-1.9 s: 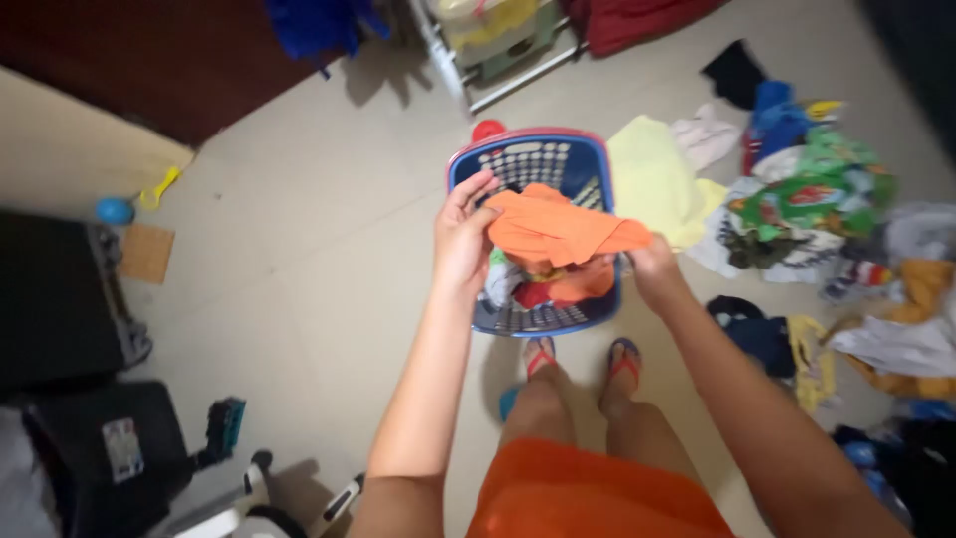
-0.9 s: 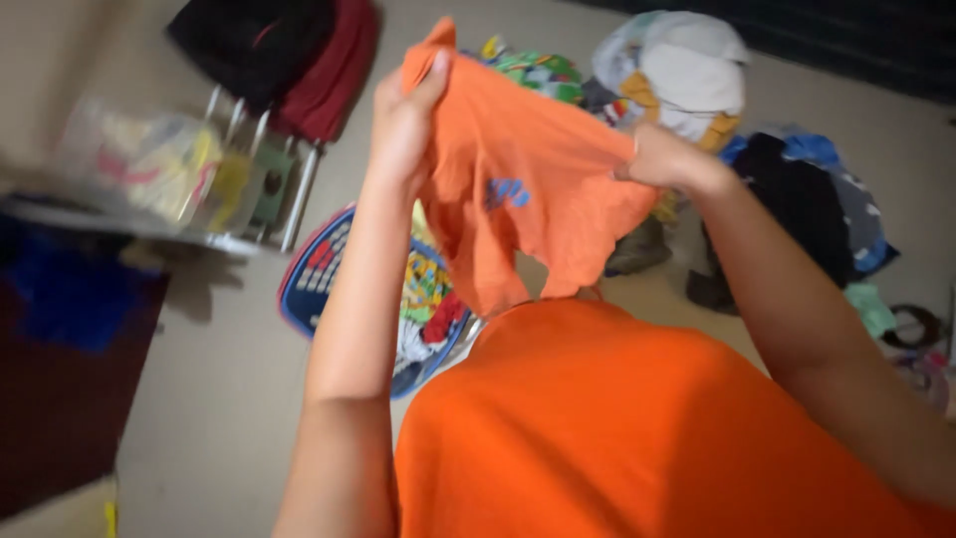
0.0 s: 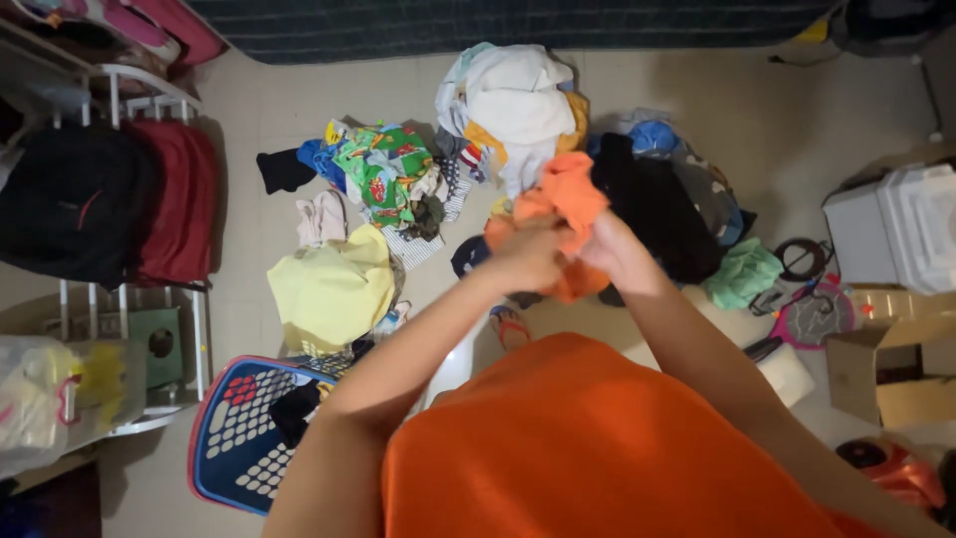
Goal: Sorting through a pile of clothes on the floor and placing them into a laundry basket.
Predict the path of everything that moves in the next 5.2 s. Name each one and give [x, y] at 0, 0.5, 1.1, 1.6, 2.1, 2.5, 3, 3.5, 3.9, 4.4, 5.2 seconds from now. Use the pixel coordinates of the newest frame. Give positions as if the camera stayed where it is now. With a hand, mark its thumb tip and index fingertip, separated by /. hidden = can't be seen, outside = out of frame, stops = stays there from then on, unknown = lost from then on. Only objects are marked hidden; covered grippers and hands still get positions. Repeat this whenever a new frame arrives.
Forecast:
orange shirt: [565, 209] [589, 104] [602, 134] stops
light green garment: [334, 459] [334, 459] [334, 459] [334, 459] [334, 459] [334, 459] [375, 441] [315, 478] [272, 477] [177, 529] outside
left hand: [559, 261]/[576, 234] [508, 213]/[516, 187] [491, 195]/[495, 176] [387, 294]/[390, 282] [402, 463]/[403, 450] [399, 464]/[390, 459] [397, 439]/[382, 436] [351, 453]/[343, 444] [302, 459]/[299, 452] [202, 477]/[199, 472] outside
right hand: [580, 186]/[544, 180] [622, 50]/[604, 41] [580, 188]/[570, 188] [382, 268]/[374, 267] [381, 406]/[382, 410] [395, 416]/[394, 416] [381, 430]/[382, 433] [373, 416]/[372, 415] [345, 421]/[331, 407] [222, 457]/[205, 454] [190, 431]/[188, 416]

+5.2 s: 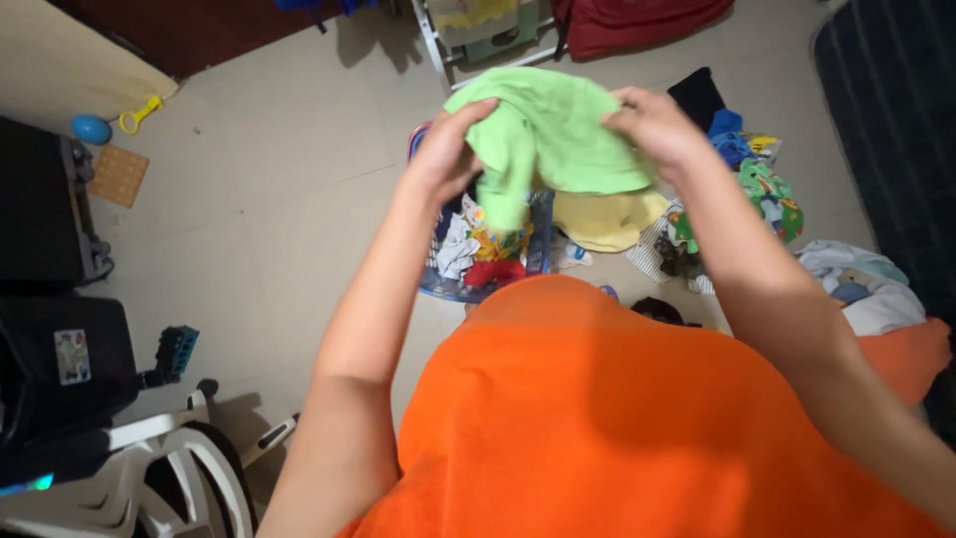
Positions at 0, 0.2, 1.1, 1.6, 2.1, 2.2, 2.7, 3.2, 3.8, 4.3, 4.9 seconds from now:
light green garment: [545, 134] [552, 130] [602, 133] [599, 181] [755, 241] [736, 264] [796, 274] [842, 207] [627, 183] [648, 200] [648, 200]
small black garment: [488, 182] [488, 182] [488, 182] [488, 182] [488, 182] [488, 182] [488, 182] [488, 182] [488, 182] [488, 182] [505, 194]
left hand: [493, 108]/[509, 100] [547, 105]/[560, 105] [491, 73]/[508, 102] [611, 177]/[648, 122] [623, 213]/[610, 215] [645, 212]/[631, 216] [752, 219]/[747, 215] [784, 164]/[799, 154] [611, 186]/[613, 175] [508, 229]/[500, 215] [494, 206]/[487, 196]
right hand: [603, 119]/[598, 105] [566, 184]/[568, 123] [702, 76]/[678, 84] [651, 148]/[639, 127] [880, 228]/[858, 214] [843, 274]/[825, 260] [870, 298]/[867, 298] [911, 248]/[917, 245] [660, 248]/[659, 241] [538, 219]/[531, 215] [536, 244]/[532, 234]

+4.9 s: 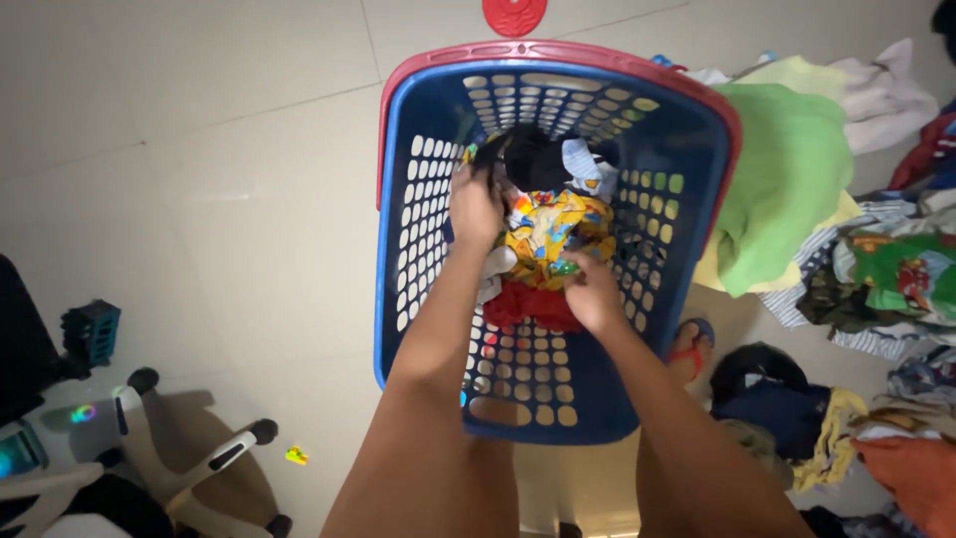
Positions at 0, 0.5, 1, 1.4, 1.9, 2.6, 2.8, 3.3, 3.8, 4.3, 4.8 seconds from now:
small black garment: [515, 157] [699, 237] outside [916, 491] [785, 442] stops
yellow patterned shorts: [556, 236] [556, 236] [556, 236] [556, 236] [556, 236] [556, 236] [552, 262] [538, 286] [690, 439] hidden hidden
left hand: [496, 194]/[483, 174] [751, 365]/[789, 366] outside outside [887, 390]/[940, 340] [511, 308]/[519, 288] [507, 310]/[513, 300] [515, 311]/[508, 256] [606, 398]/[625, 334] unknown
right hand: [569, 274]/[563, 252] [719, 254]/[741, 214] outside outside [907, 395]/[913, 362] [556, 290]/[557, 262] [542, 282]/[541, 262] [521, 292]/[518, 283] [862, 298]/[842, 228] unknown

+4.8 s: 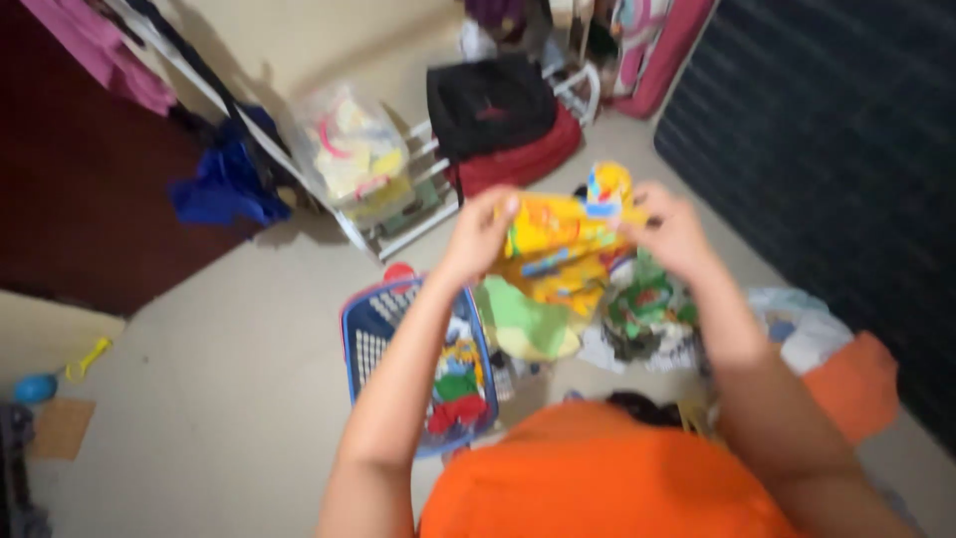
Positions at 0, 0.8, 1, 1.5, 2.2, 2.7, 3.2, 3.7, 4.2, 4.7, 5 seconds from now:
yellow patterned shorts: [568, 242] [607, 204] [598, 238] [553, 275] [550, 295] stops
small pale blue sock: [462, 320] [462, 320] [462, 320] [462, 320] [462, 320] [462, 320] [462, 320] [443, 330] [579, 286] [703, 272] hidden
left hand: [517, 202]/[520, 201] [488, 151]/[500, 168] [513, 172]/[522, 186] [519, 280]/[520, 285] [474, 361]/[475, 359] [462, 383]/[454, 367] [452, 360]/[456, 351] [366, 455]/[359, 448] [519, 305]/[517, 292] [608, 301]/[615, 290] [601, 296]/[603, 278]
right hand: [614, 225]/[623, 214] [709, 152]/[729, 171] [656, 213]/[647, 204] [578, 272]/[583, 269] [496, 355]/[491, 354] [476, 353]/[479, 341] [471, 348]/[477, 344] [454, 327]/[453, 323] [585, 287]/[587, 285] [709, 278]/[708, 276] [689, 280]/[691, 275]

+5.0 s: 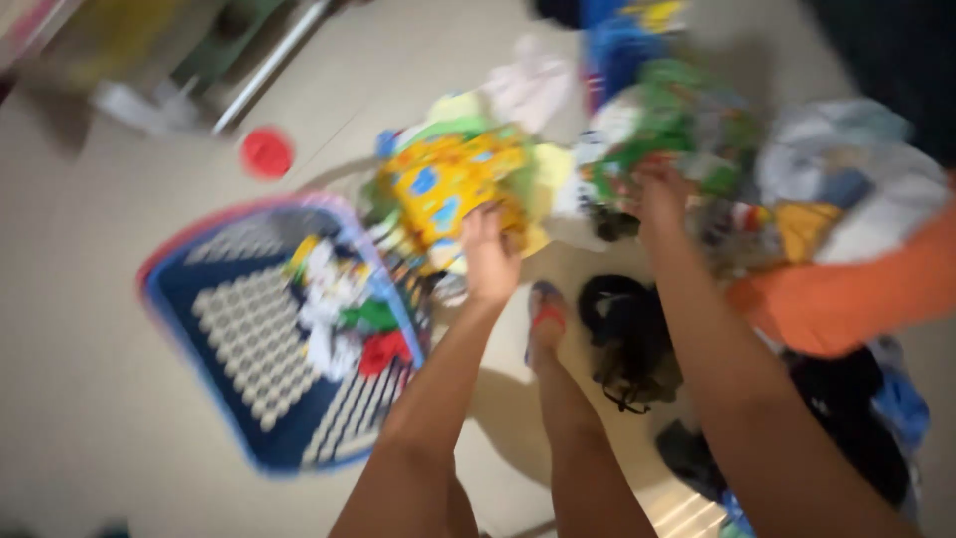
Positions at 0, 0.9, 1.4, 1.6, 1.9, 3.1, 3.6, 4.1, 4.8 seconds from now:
yellow patterned shirt: [303, 257] [303, 257] [343, 285] [341, 291] [329, 323] [545, 325] [710, 309] [880, 358] [714, 316]
white printed garment: [335, 281] [335, 281] [337, 307] [306, 322] [211, 336] outside [470, 364] [669, 382] [583, 277]
left hand: [502, 237]/[502, 208] [328, 304]/[310, 284] [345, 321]/[326, 316] [301, 313]/[313, 319] [166, 329]/[186, 325] outside/[476, 501] [463, 407]/[558, 357] [887, 504]/[809, 443] [724, 351]/[712, 316]
right hand: [641, 170]/[644, 159] [365, 288]/[368, 284] [378, 326]/[389, 311] [370, 328]/[381, 326] [303, 325]/[301, 312] [764, 496]/[836, 401] outside outside [860, 426]/[833, 365]

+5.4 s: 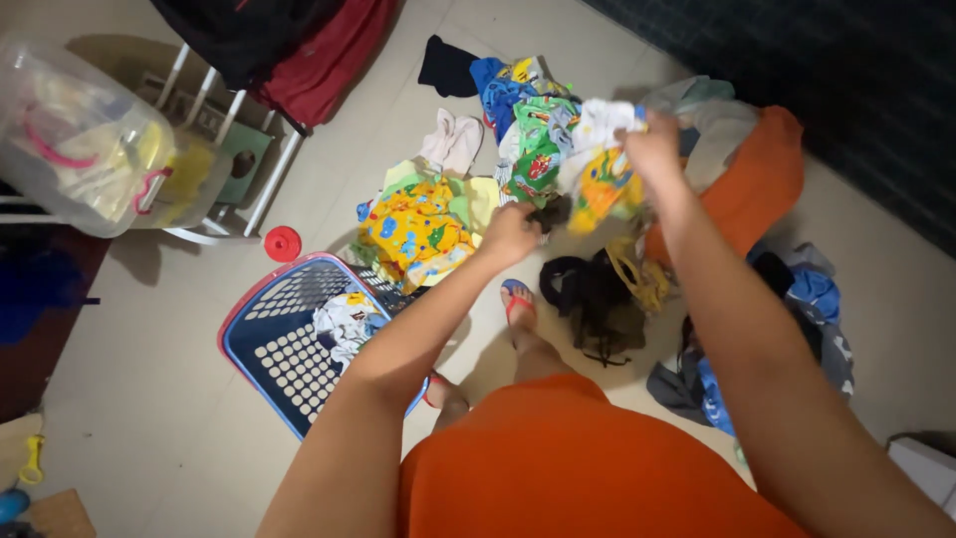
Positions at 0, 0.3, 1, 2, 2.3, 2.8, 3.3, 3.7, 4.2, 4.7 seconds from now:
yellow patterned shirt: [605, 187] [649, 56] [589, 146] stops
white printed garment: [600, 131] [610, 84] [549, 149] [549, 149] [549, 149] [549, 149] [549, 149] [549, 149] hidden hidden
white top with yellow trim: [344, 317] [344, 317] [344, 317] [344, 317] [344, 317] [359, 325] [450, 220] [444, 215] [430, 226] [430, 226]
left hand: [535, 225]/[535, 208] [520, 199]/[522, 181] [508, 202]/[507, 192] [391, 357]/[387, 350] [392, 357]/[390, 346] [384, 336]/[373, 335] [446, 238]/[441, 224] [415, 249]/[401, 236] [386, 321]/[377, 315] [384, 322]/[385, 325]
right hand: [616, 132]/[618, 122] [626, 101]/[628, 81] [563, 195]/[559, 188] [421, 318]/[413, 319] [418, 319]/[414, 316] [355, 356]/[361, 349] [460, 185]/[453, 182] [468, 182]/[473, 162] [404, 324]/[396, 325] [406, 310]/[397, 312]

